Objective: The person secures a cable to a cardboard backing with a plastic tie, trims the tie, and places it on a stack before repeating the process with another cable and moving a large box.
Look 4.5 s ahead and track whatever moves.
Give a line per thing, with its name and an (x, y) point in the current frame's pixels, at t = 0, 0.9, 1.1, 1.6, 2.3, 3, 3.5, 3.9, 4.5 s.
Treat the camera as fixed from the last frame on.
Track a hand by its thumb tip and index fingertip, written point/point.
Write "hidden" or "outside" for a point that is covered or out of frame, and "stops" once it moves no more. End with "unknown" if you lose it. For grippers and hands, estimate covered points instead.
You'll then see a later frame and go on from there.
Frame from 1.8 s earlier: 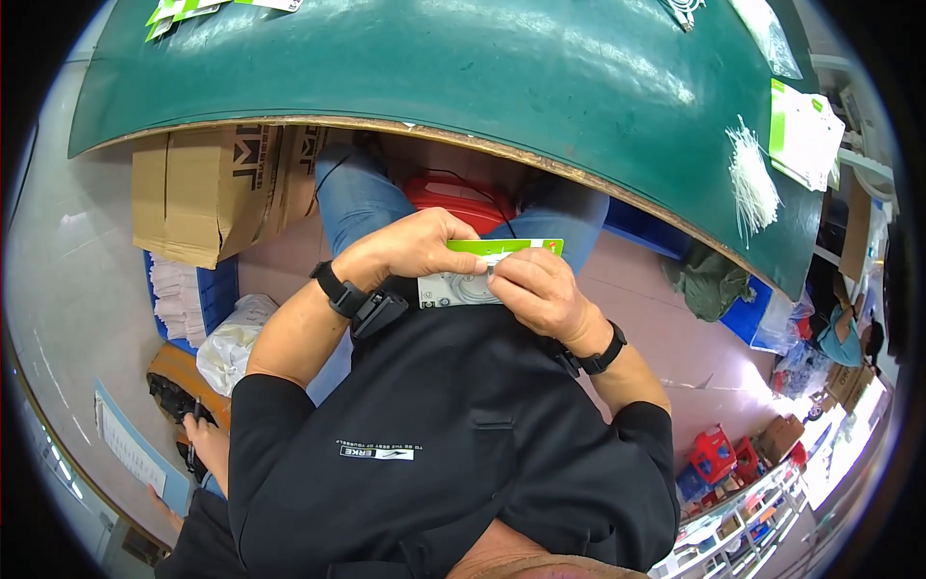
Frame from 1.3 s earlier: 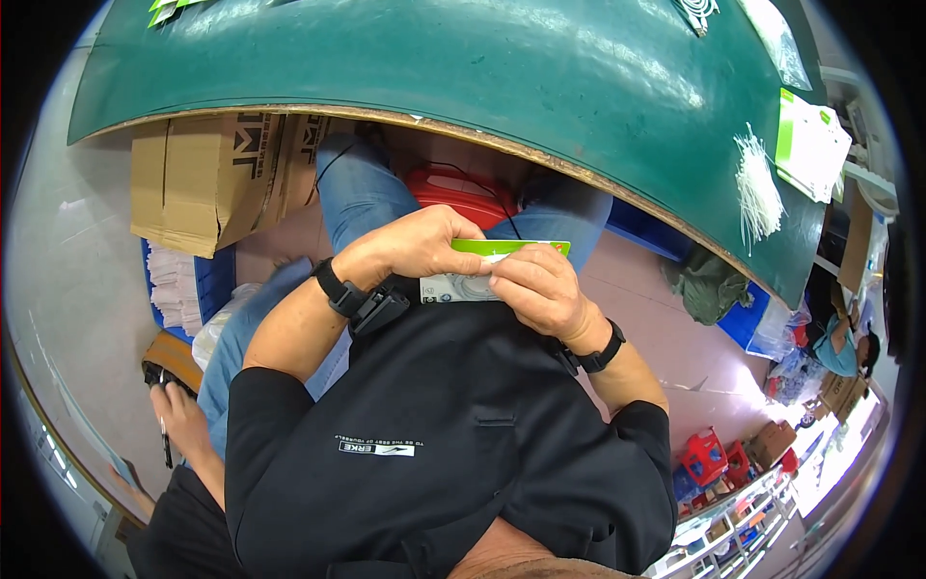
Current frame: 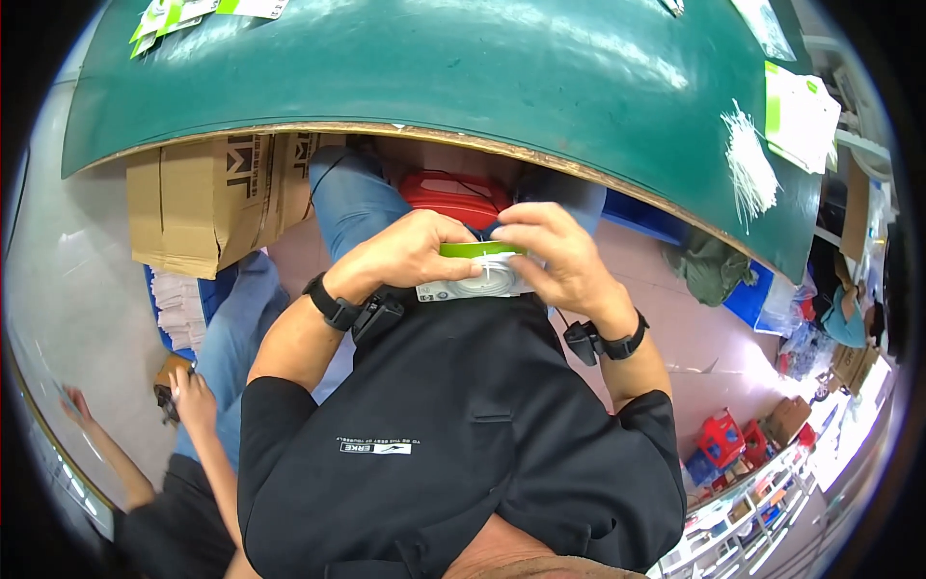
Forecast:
green and white card with coiled cable: (482, 271) (496, 288) (499, 287) (501, 290) (499, 292) (488, 33) (475, 5) stops
left hand: (478, 277)/(475, 262) (466, 294)/(470, 279) (466, 294)/(472, 279) (466, 296)/(473, 283) (459, 292)/(465, 276) (422, 25)/outside (224, 172)/(230, 164) (186, 259)/(193, 255) (210, 303)/(224, 300)
right hand: (519, 260)/(507, 243) (488, 268)/(484, 257) (486, 263)/(486, 256) (494, 225)/(494, 221) (478, 264)/(464, 230) (523, 101)/(509, 75) (501, 105)/(490, 72) (515, 107)/(503, 74) (280, 141)/(273, 129)

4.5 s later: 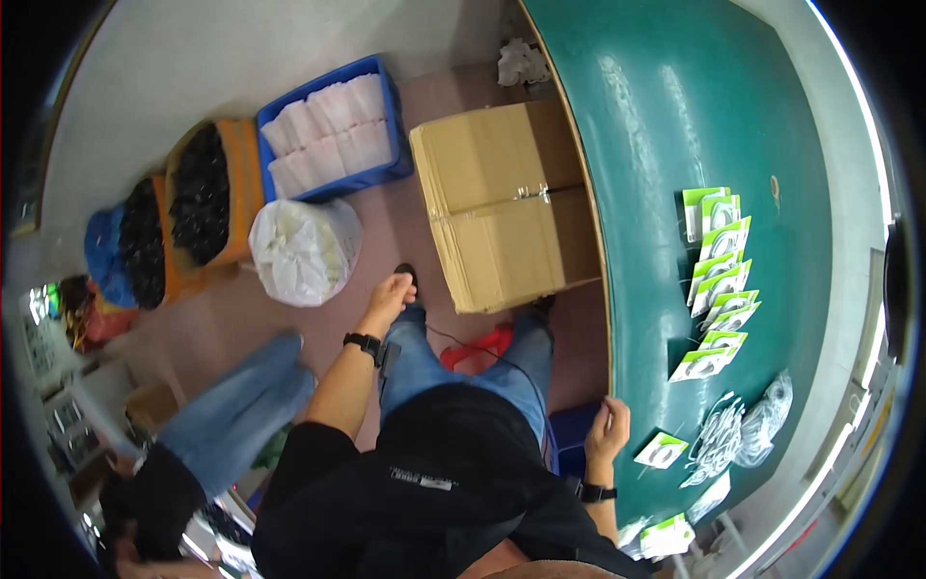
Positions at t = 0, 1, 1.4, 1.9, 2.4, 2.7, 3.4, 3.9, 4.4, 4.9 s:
large cardboard box with black logo: (503, 203) (507, 210) (475, 230) (454, 228) (449, 246) (454, 257) (458, 269) (473, 275) (476, 319) (526, 373)
left hand: (409, 277)/(413, 283) (428, 218)/(439, 226) (387, 241)/(400, 248) (366, 266)/(369, 256) (355, 258)/(355, 257) (358, 256)/(356, 256) (348, 237)/(357, 236) (377, 237)/(386, 242) (383, 279)/(398, 291) (484, 321)/(487, 326)
right hand: (602, 408)/(607, 397) (656, 263)/(662, 273) (612, 308)/(615, 319) (571, 319)/(569, 330) (556, 305)/(561, 303) (565, 277)/(561, 281) (538, 331)/(530, 328) (558, 346)/(570, 351) (565, 391)/(557, 392) (565, 441)/(561, 440)

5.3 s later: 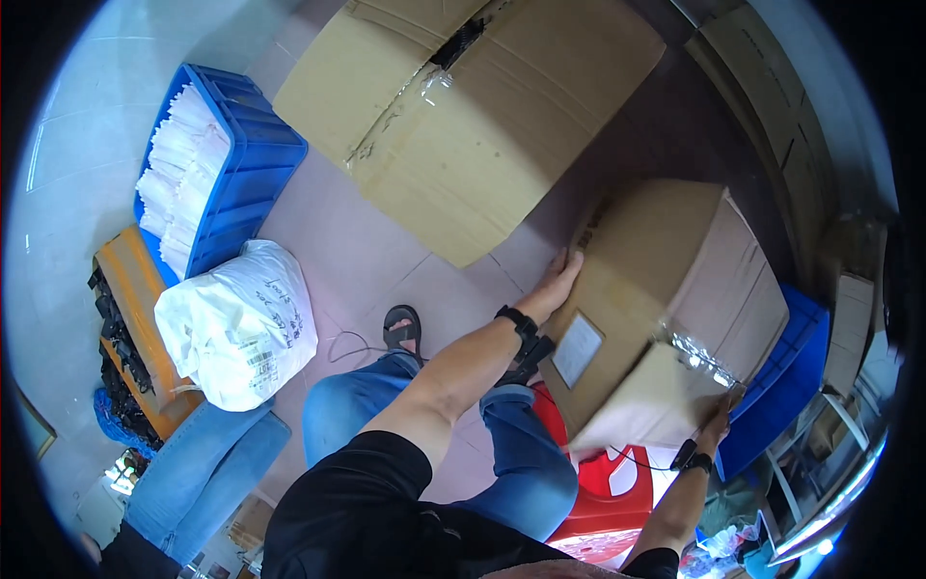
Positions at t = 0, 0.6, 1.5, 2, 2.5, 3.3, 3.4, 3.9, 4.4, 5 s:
large cardboard box with black logo: (668, 311) (639, 331) stops
large cardboard box with torn taped seam: (463, 109) (474, 86) (460, 90) (436, 105) (425, 175) (407, 292) (404, 298) (437, 279) (457, 270) (444, 254)
left hand: (575, 256)/(574, 253) (438, 206)/(430, 212) (400, 191)/(392, 200) (321, 179)/(314, 184) (320, 261)/(320, 265) (359, 398)/(364, 400) (356, 402)/(369, 401) (403, 377)/(424, 364) (422, 367)/(432, 353) (401, 370)/(411, 356)
right hand: (722, 398)/(719, 399) (641, 389)/(660, 370) (609, 230)/(624, 209) (591, 68)/(619, 70) (566, 176)/(588, 177) (517, 248)/(534, 223) (512, 217)/(529, 192) (384, 102)/(402, 77) (398, 81)/(423, 71) (416, 76)/(438, 93)

